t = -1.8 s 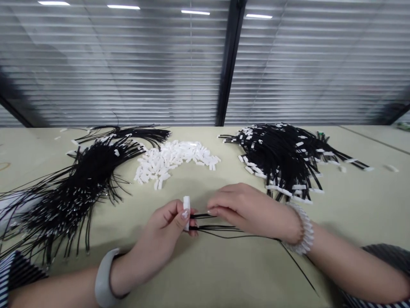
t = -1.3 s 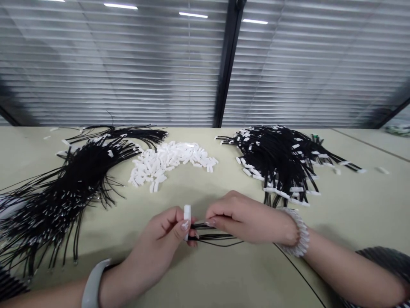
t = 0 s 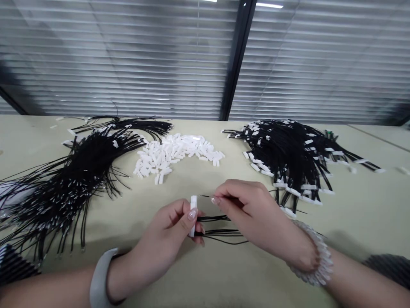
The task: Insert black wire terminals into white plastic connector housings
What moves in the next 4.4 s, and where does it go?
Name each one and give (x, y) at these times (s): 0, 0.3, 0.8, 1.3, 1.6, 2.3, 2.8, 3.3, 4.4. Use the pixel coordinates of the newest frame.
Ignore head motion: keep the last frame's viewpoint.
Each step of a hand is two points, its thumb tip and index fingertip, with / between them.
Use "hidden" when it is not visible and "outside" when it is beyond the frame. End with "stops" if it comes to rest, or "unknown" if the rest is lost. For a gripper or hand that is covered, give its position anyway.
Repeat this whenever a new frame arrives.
small white connector housing: (194, 203) (195, 203) (198, 209) (189, 199) (189, 199) (185, 195) (187, 196) (190, 199) (192, 199)
black wire harness with white connector: (218, 228) (218, 229) (221, 239) (217, 224) (218, 223) (218, 216) (213, 220) (214, 222) (223, 222)
left hand: (200, 208)/(201, 221) (202, 209)/(201, 225) (207, 216)/(205, 234) (196, 203)/(199, 215) (197, 204)/(200, 214) (193, 199)/(196, 210) (194, 200)/(198, 212) (200, 203)/(198, 218) (200, 205)/(201, 218)
right hand: (218, 198)/(217, 209) (218, 200)/(217, 210) (213, 201)/(207, 204) (221, 214)/(224, 220) (225, 205)/(227, 214) (243, 200)/(246, 207) (218, 209)/(223, 215) (217, 207)/(219, 211) (282, 150)/(287, 117)

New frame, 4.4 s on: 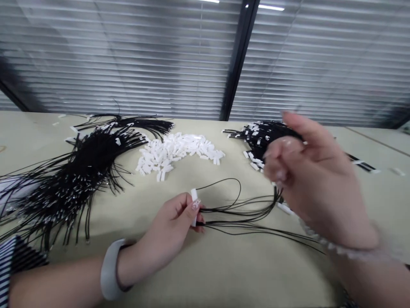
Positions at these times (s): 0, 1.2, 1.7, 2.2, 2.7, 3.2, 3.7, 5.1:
small white connector housing: (194, 195) (198, 201) (197, 201) (199, 205) (191, 193) (182, 186) (179, 182) (189, 188)
black wire harness with white connector: (224, 216) (222, 222) (223, 223) (221, 229) (222, 212) (216, 205) (210, 199) (223, 209)
left hand: (202, 200)/(202, 214) (205, 207)/(202, 222) (205, 207)/(202, 222) (206, 212)/(203, 228) (199, 196)/(200, 208) (189, 189)/(193, 199) (186, 184)/(190, 195) (196, 191)/(197, 206)
right hand: (280, 148)/(285, 117) (222, 195)/(231, 209) (221, 193)/(231, 208) (217, 198)/(217, 209) (238, 168)/(238, 169) (223, 203)/(224, 212) (224, 220)/(221, 224) (327, 136)/(319, 115)

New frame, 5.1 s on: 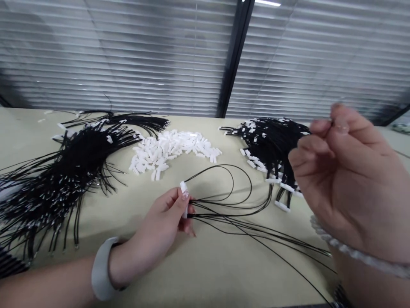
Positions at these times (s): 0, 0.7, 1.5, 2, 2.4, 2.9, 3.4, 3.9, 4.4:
small white connector housing: (184, 187) (193, 200) (197, 210) (186, 193) (185, 193) (186, 192) (192, 201) (196, 205) (196, 207)
black wire harness with white connector: (219, 210) (221, 227) (223, 237) (211, 215) (212, 215) (219, 211) (220, 222) (220, 224) (218, 232)
left hand: (192, 191)/(193, 205) (201, 205)/(201, 221) (206, 217)/(200, 236) (195, 196)/(195, 211) (195, 196)/(195, 211) (194, 194)/(196, 208) (202, 207)/(200, 221) (202, 212)/(198, 229) (204, 214)/(204, 228)
right hand: (327, 132)/(319, 110) (222, 193)/(217, 197) (215, 201)/(213, 207) (222, 212)/(237, 218) (216, 206)/(229, 217) (279, 146)/(278, 125) (218, 196)/(215, 202) (219, 196)/(219, 205) (212, 200)/(213, 211)

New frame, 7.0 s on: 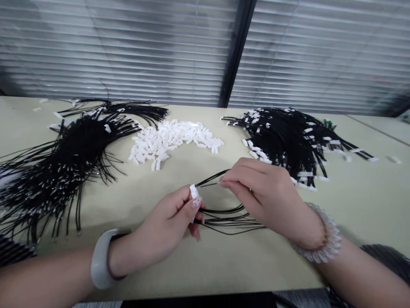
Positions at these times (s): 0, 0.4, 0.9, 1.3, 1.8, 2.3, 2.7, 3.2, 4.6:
small white connector housing: (194, 192) (195, 193) (196, 193) (199, 199) (198, 197) (199, 197) (197, 196) (199, 198) (183, 179)
black wire harness with white connector: (224, 216) (225, 219) (226, 221) (225, 231) (224, 231) (224, 238) (223, 237) (224, 240) (216, 197)
left hand: (201, 197)/(201, 212) (203, 199)/(203, 214) (204, 199)/(202, 215) (207, 205)/(202, 221) (205, 204)/(202, 220) (204, 205)/(203, 222) (205, 204)/(202, 220) (205, 206)/(202, 221) (191, 182)/(193, 196)
right hand: (230, 183)/(225, 186) (231, 183)/(223, 186) (235, 182)/(223, 187) (219, 189)/(217, 196) (220, 193)/(213, 199) (220, 198)/(215, 198) (226, 194)/(218, 196) (218, 196)/(214, 198) (325, 118)/(311, 93)

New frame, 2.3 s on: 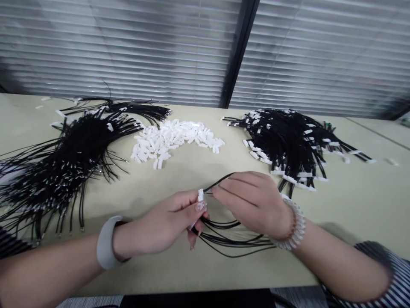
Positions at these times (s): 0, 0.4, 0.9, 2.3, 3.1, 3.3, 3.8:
small white connector housing: (201, 195) (199, 194) (200, 196) (185, 177) (199, 192) (199, 192) (201, 196)
black wire harness with white connector: (225, 235) (224, 234) (226, 237) (217, 195) (220, 211) (220, 212) (220, 217)
left hand: (206, 203)/(204, 220) (206, 202)/(203, 218) (206, 204)/(203, 219) (193, 181)/(194, 194) (203, 198)/(200, 212) (203, 199)/(199, 213) (205, 203)/(205, 217)
right hand: (222, 196)/(217, 196) (227, 192)/(220, 195) (219, 194)/(216, 196) (324, 119)/(311, 95) (220, 183)/(220, 189) (219, 184)/(221, 192) (215, 187)/(216, 195)

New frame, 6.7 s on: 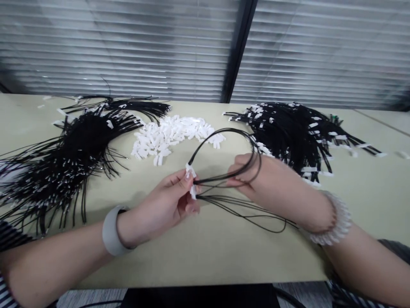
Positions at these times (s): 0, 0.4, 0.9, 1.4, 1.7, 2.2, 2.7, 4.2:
small white connector housing: (190, 170) (188, 169) (192, 174) (195, 177) (195, 177) (196, 180) (190, 172) (185, 170)
black wire harness with white connector: (221, 188) (222, 184) (223, 196) (222, 201) (222, 201) (221, 206) (218, 194) (210, 186)
left hand: (195, 174)/(195, 185) (194, 172)/(196, 185) (196, 180)/(199, 193) (197, 183)/(201, 196) (197, 183)/(200, 197) (200, 185)/(197, 205) (195, 177)/(197, 192) (191, 173)/(192, 189)
right hand: (232, 176)/(233, 178) (309, 121)/(300, 85) (230, 179)/(222, 181) (224, 179)/(216, 181) (221, 180)/(215, 182) (217, 187)/(216, 187) (224, 190)/(228, 186) (215, 190)/(225, 199)

